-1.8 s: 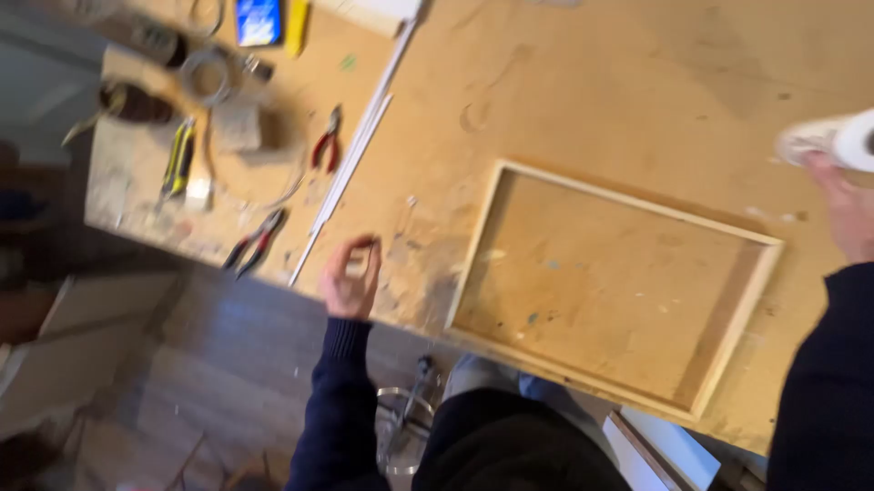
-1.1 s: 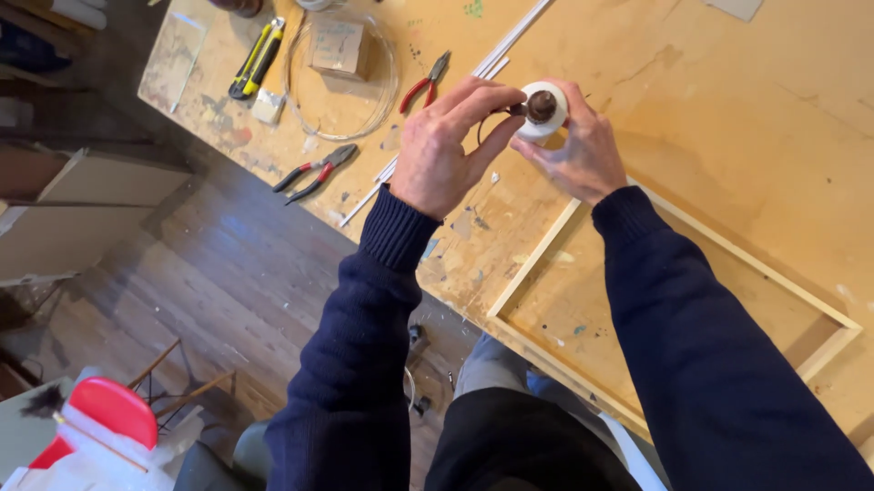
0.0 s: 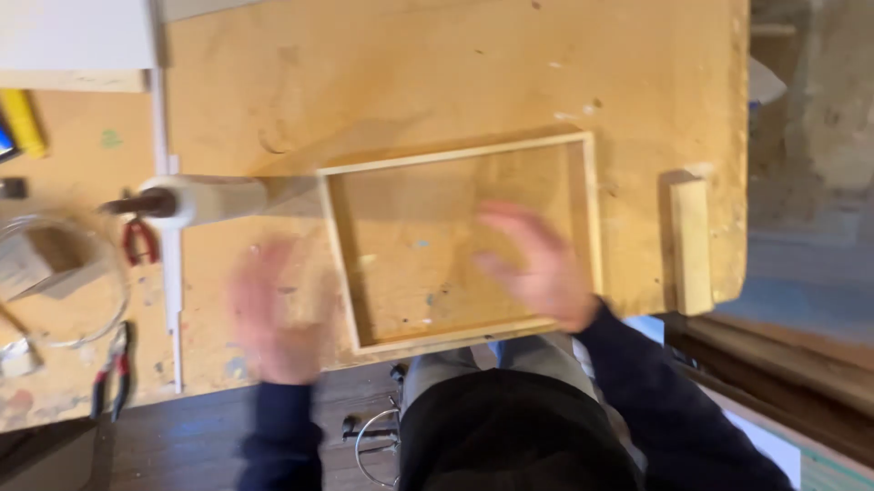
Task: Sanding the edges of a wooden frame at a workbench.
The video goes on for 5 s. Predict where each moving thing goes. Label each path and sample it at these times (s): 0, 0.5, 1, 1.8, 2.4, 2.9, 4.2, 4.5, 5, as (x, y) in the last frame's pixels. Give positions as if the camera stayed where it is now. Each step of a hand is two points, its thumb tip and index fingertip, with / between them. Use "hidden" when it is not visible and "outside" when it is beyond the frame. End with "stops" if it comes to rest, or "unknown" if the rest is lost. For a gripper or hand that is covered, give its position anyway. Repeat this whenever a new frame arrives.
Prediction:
rectangular wooden frame: (464, 240) (558, 224) (594, 246) (631, 260) (696, 295) (696, 295) (696, 295) (696, 295) (634, 278)
sanding block wrapped in pale sandpaper: (691, 245) (691, 245) (852, 379) (790, 344) (797, 415) (772, 437) (789, 438) (827, 384) (762, 332)
left hand: (326, 277)/(288, 246) (610, 334)/(629, 314) (642, 339)/(667, 323) (659, 326)/(687, 317) (737, 381)/(739, 350) (709, 392)/(698, 367) (747, 406)/(721, 382) (748, 381)/(727, 341) (675, 321)/(693, 313)
right hand: (480, 261)/(484, 216) (761, 300)/(806, 274) (767, 384)/(802, 352) (734, 355)/(748, 333) (729, 420)/(752, 392) (730, 448)/(773, 404) (718, 443)/(755, 406) (758, 383)/(775, 362) (717, 339)/(732, 323)

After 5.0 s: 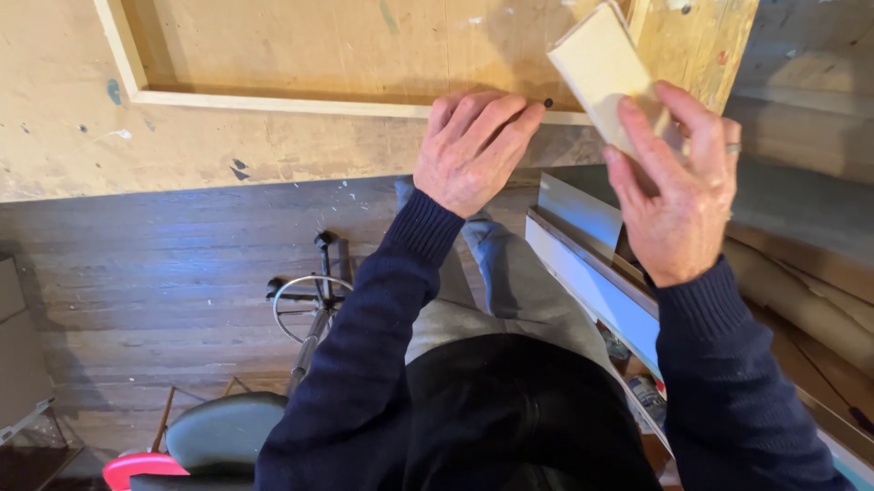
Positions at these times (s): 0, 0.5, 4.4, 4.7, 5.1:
rectangular wooden frame: (376, 38) (364, 24) hidden outside (383, 12)
sanding block wrapped in pale sandpaper: (617, 98) (614, 119) (648, 107) (692, 101) (626, 114)
right hand: (608, 156)/(625, 118) (604, 174)/(616, 134) (638, 165)/(648, 129) (665, 159)/(688, 121) (612, 165)/(623, 123)

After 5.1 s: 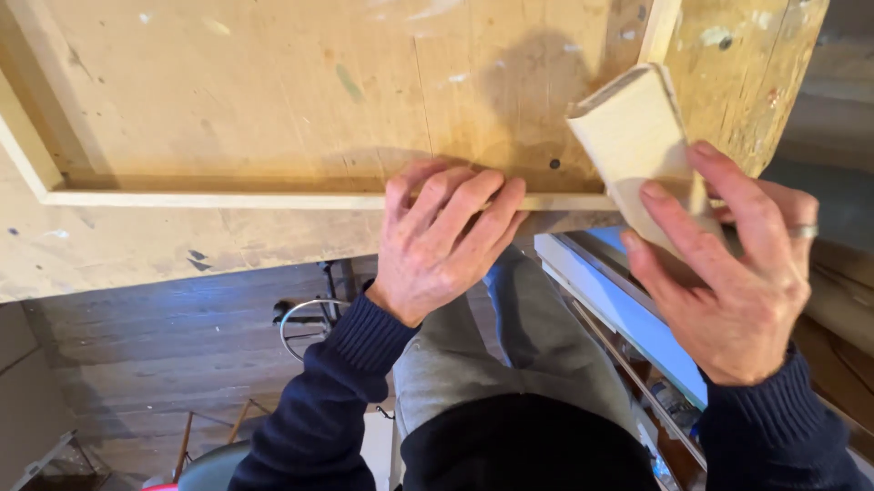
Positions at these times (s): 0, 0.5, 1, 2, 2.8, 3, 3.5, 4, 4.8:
rectangular wooden frame: (335, 75) (317, 91) (313, 87) (143, 47) (115, 35) (104, 27) (104, 31) (112, 34) (113, 31)
sanding block wrapped in pale sandpaper: (653, 177) (653, 156) (662, 178) (489, 88) (481, 59) (493, 108) (467, 116) (460, 67) (494, 54)
left hand: (514, 204)/(518, 180) (513, 209)/(517, 189) (521, 205)/(521, 189) (352, 173)/(342, 132) (336, 179)/(332, 126) (338, 178)/(335, 126) (336, 182)/(337, 128) (338, 181)/(334, 127) (333, 177)/(329, 126)
right hand: (636, 235)/(650, 194) (630, 216)/(645, 182) (646, 240)/(661, 200) (496, 166)/(485, 112) (490, 155)/(474, 93) (499, 185)/(486, 130) (483, 186)/(458, 134) (469, 150)/(453, 93) (486, 125)/(482, 67)

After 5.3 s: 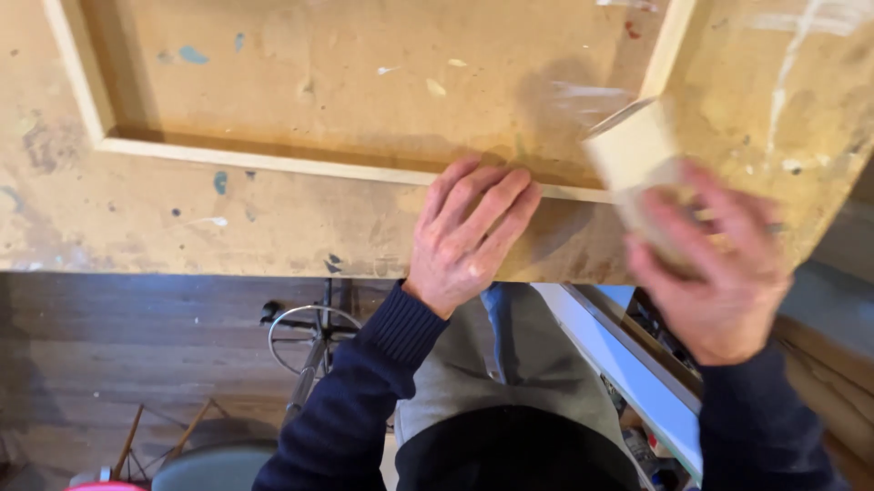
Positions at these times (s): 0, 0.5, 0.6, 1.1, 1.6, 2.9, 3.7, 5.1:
sanding block wrapped in pale sandpaper: (651, 188) (611, 191) (654, 181) (608, 194) (617, 153) (643, 197) (606, 188) (636, 152)
right hand: (636, 238)/(647, 201) (600, 248)/(608, 208) (643, 229)/(654, 195) (603, 246)/(608, 208) (602, 216)/(617, 176) (637, 247)/(647, 210) (583, 238)/(605, 199) (608, 207)/(630, 162)

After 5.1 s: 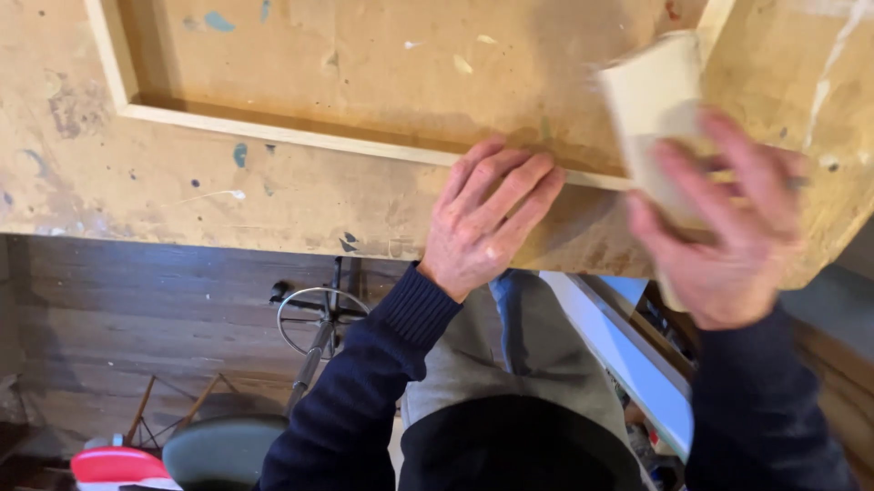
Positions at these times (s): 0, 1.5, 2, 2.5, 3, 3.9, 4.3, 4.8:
sanding block wrapped in pale sandpaper: (664, 140) (639, 149) (690, 160) (651, 184) (640, 149) (659, 144) (639, 182) (658, 141)
right hand: (630, 197)/(658, 150) (616, 206)/(616, 195) (663, 210)/(688, 172) (630, 239)/(646, 202) (618, 213)/(635, 176) (638, 205)/(658, 163) (625, 239)/(641, 201) (627, 199)/(655, 163)

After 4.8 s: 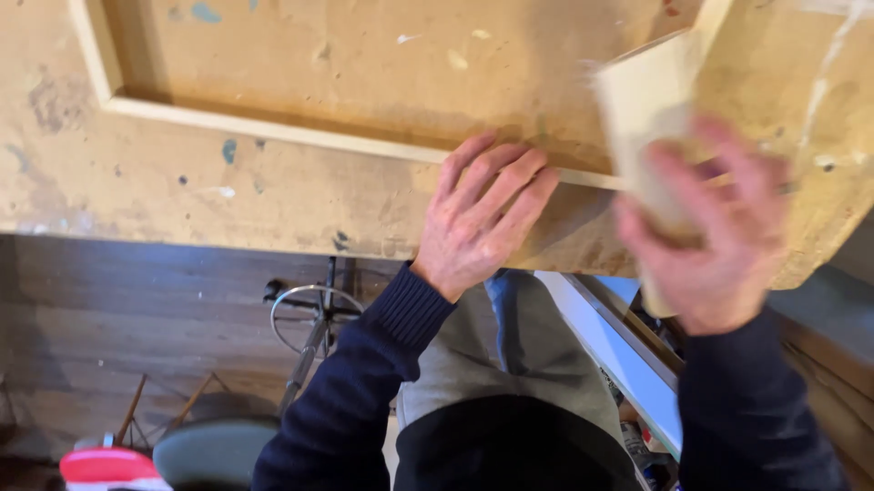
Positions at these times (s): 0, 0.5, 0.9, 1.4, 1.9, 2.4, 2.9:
sanding block wrapped in pale sandpaper: (655, 143) (695, 169) (655, 145) (683, 169) (638, 193) (651, 144) (687, 174)
right hand: (624, 201)/(653, 165) (664, 219)/(691, 178) (626, 208)/(651, 160) (662, 222)/(682, 183) (623, 245)/(637, 206) (631, 208)/(648, 162) (667, 223)/(687, 185)

